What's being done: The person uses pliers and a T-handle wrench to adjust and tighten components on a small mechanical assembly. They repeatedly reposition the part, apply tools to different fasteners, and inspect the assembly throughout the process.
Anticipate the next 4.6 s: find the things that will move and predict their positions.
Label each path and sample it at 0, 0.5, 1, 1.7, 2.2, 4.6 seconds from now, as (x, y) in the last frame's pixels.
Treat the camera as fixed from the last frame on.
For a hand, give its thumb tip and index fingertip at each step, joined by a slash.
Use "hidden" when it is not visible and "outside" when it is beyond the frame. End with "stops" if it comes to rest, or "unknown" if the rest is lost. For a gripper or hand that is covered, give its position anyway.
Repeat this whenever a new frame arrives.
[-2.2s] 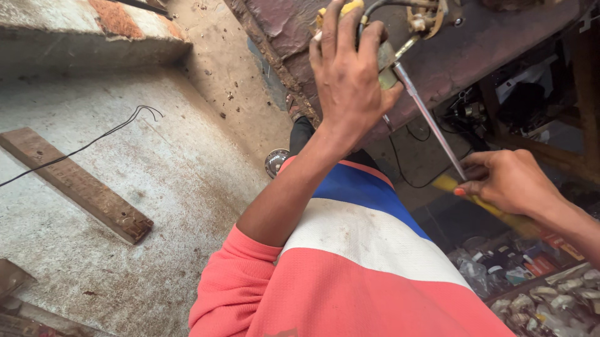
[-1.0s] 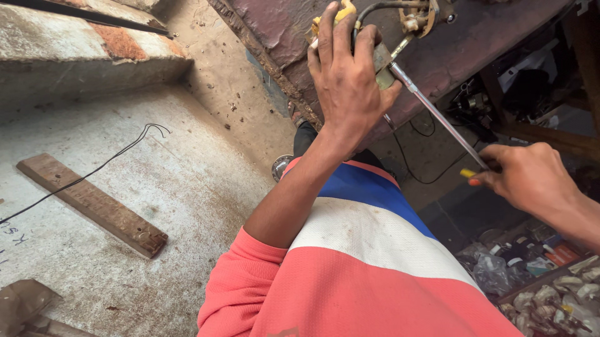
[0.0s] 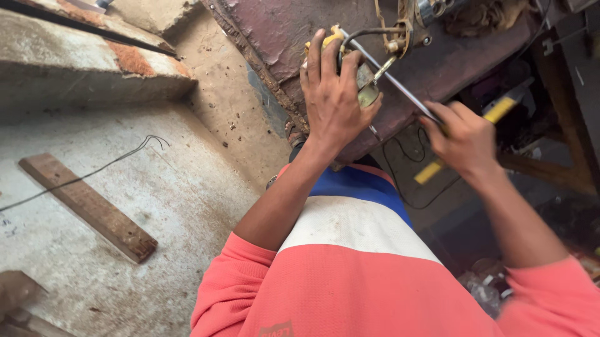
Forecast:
yellow T-handle socket wrench: (420, 107) (353, 81) stops
metal fan motor with yellow gearbox: (358, 77) (352, 79) (353, 76) (351, 79) (348, 81) (320, 90)
left hand: (375, 93)/(356, 51) (372, 83)/(353, 50) (372, 89)/(353, 51) (366, 92)/(349, 58) (365, 95)/(346, 59) (347, 94)/(322, 60)
right hand: (424, 120)/(429, 106) (376, 83)/(375, 77) (371, 83)/(371, 82) (369, 87)/(370, 81) (366, 88)/(368, 87) (528, 137)/(522, 127)

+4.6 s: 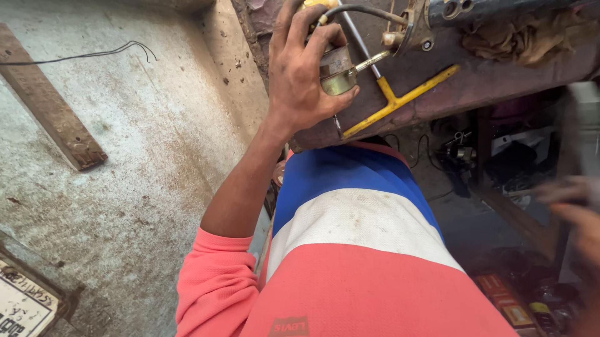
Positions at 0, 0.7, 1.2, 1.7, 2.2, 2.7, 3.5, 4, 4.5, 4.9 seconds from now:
metal fan motor with yellow gearbox: (332, 62) (317, 65) (320, 56) (324, 51) (327, 59) (328, 60) (321, 62) (319, 65) (317, 71) (321, 78)
dark-handled pliers: hidden (357, 120) (356, 109) (360, 104) (362, 115) (366, 112) (360, 119) (358, 116) (400, 118) (401, 83)
left hand: (360, 78)/(346, 25) (347, 75)/(328, 22) (338, 75)/(331, 16) (344, 70)/(339, 12) (348, 78)/(336, 23) (355, 76)/(340, 20) (336, 88)/(326, 30) (343, 87)/(327, 28) (345, 87)/(333, 36) (345, 96)/(332, 57)
right hand: (527, 199)/(527, 187) (386, 193)/(362, 173) (381, 183)/(373, 169) (393, 182)/(387, 175) (388, 179)/(390, 181) (400, 190)/(385, 185) (385, 189)/(379, 184) (393, 192)/(379, 186) (422, 179)/(412, 166) (414, 114)/(426, 102)

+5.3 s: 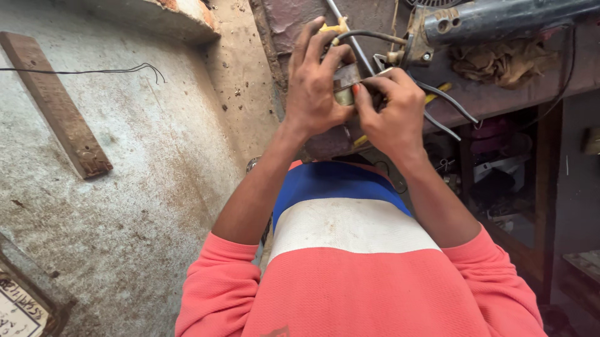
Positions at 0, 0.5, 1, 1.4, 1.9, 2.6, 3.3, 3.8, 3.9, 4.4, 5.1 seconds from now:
metal fan motor with yellow gearbox: (341, 77) (341, 74) (343, 71) (343, 73) (345, 72) (344, 69) (307, 66) stops
left hand: (357, 89)/(346, 51) (356, 95)/(343, 46) (354, 94)/(346, 42) (356, 98)/(349, 47) (360, 95)/(350, 52) (357, 93)/(346, 30) (335, 26)/(343, 13) (323, 31)/(330, 27) (323, 28)/(327, 25) (323, 16)/(330, 1) (324, 21)/(325, 8)
right hand: (359, 89)/(362, 84) (361, 85)/(361, 84) (363, 83)/(363, 82) (366, 82)/(365, 83) (364, 81)/(362, 83) (371, 86)/(374, 76) (354, 72)/(358, 57) (341, 63)/(344, 52) (337, 61)/(340, 50) (327, 33)/(330, 24) (333, 40)/(335, 31)

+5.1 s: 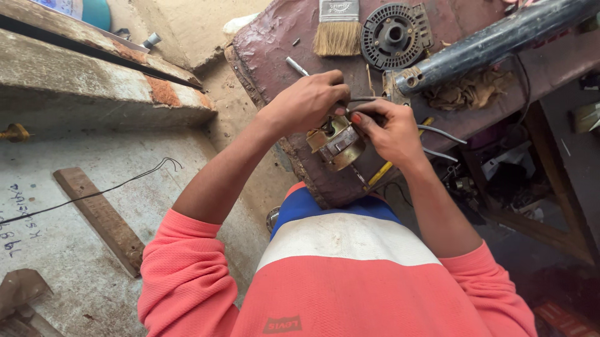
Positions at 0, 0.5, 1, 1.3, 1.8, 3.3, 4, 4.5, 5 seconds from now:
long thin metal bolt: hidden (364, 138) (366, 166) (365, 176) (369, 185) (391, 175) (394, 178) stops
left hand: (344, 108)/(343, 98) (348, 137)/(348, 127) (353, 174)/(352, 161) (357, 187)/(354, 175) (360, 192)/(359, 177) (389, 180)/(375, 178) (388, 187)/(383, 179) (389, 187)/(381, 181) (385, 185)/(378, 182)
right hand: (355, 119)/(354, 111) (375, 141)/(381, 127) (373, 172)/(383, 160) (371, 177)/(378, 167) (376, 178)/(384, 175) (391, 167)/(394, 165) (409, 174)/(390, 177) (400, 185)/(401, 171) (397, 182)/(399, 171)

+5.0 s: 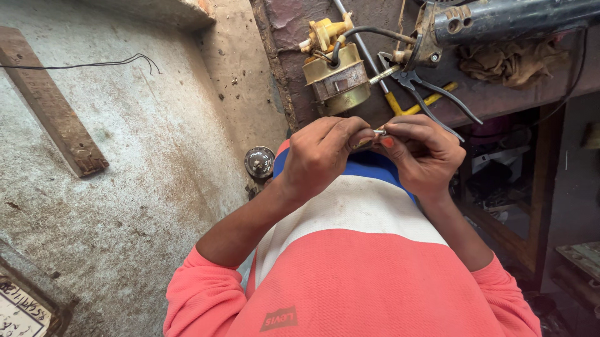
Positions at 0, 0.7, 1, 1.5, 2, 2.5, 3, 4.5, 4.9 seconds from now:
metal fan motor with yellow gearbox: (337, 80) (337, 80) (337, 80) (337, 80) (337, 80) (338, 80) (325, 63) (336, 72) (339, 69)
dark-handled pliers: (406, 79) (406, 79) (406, 79) (406, 79) (406, 79) (409, 84) (416, 160) (321, 134) (321, 133)
long thin metal bolt: (378, 132) (382, 144) (383, 145) hidden hidden hidden hidden hidden hidden
left hand: (369, 134)/(362, 126) (375, 143)/(368, 133) (374, 148)/(372, 140) (376, 161)/(366, 133) (328, 143)/(310, 122) (342, 120)/(317, 74) (334, 112)/(314, 56) (317, 131)/(376, 77) (316, 118)/(377, 79)
right hand: (382, 138)/(390, 127) (393, 140)/(383, 141) (392, 147)/(382, 146) (512, 63)/(513, 61) (541, 7)/(546, 6) (432, 130)/(433, 97) (425, 214)/(419, 206) (334, 205)/(322, 185) (331, 205)/(320, 185)

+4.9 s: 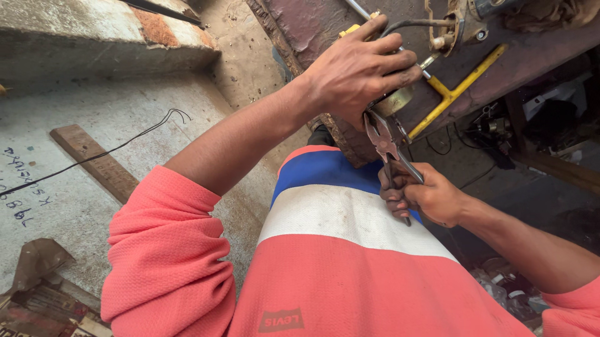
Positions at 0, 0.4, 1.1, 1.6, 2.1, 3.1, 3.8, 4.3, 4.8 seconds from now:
yellow T-handle socket wrench: (427, 75) (427, 75) (427, 75) (457, 136) (443, 201) (433, 201) (430, 202) (420, 213) (456, 189)
metal fan motor with yellow gearbox: (384, 84) (391, 92) (394, 92) (397, 98) (398, 107) (412, 97) (415, 103) (414, 100) (431, 97)
dark-handled pliers: (387, 150) (397, 151) (525, 43) (527, 60) (527, 60) hidden hidden hidden hidden
left hand: (365, 127)/(418, 73) (363, 126)/(421, 71) (366, 124)/(415, 58) (374, 132)/(418, 48) (355, 136)/(430, 70) (372, 119)/(434, 65) (369, 122)/(438, 77) (368, 136)/(423, 87) (385, 136)/(436, 76)
right hand: (409, 205)/(391, 189) (420, 198)/(393, 181) (504, 83)/(512, 60) (463, 155)/(470, 137) (466, 232)/(452, 217) (456, 222)/(434, 213) (446, 221)/(422, 212) (437, 231)/(414, 228) (462, 207)/(464, 185)

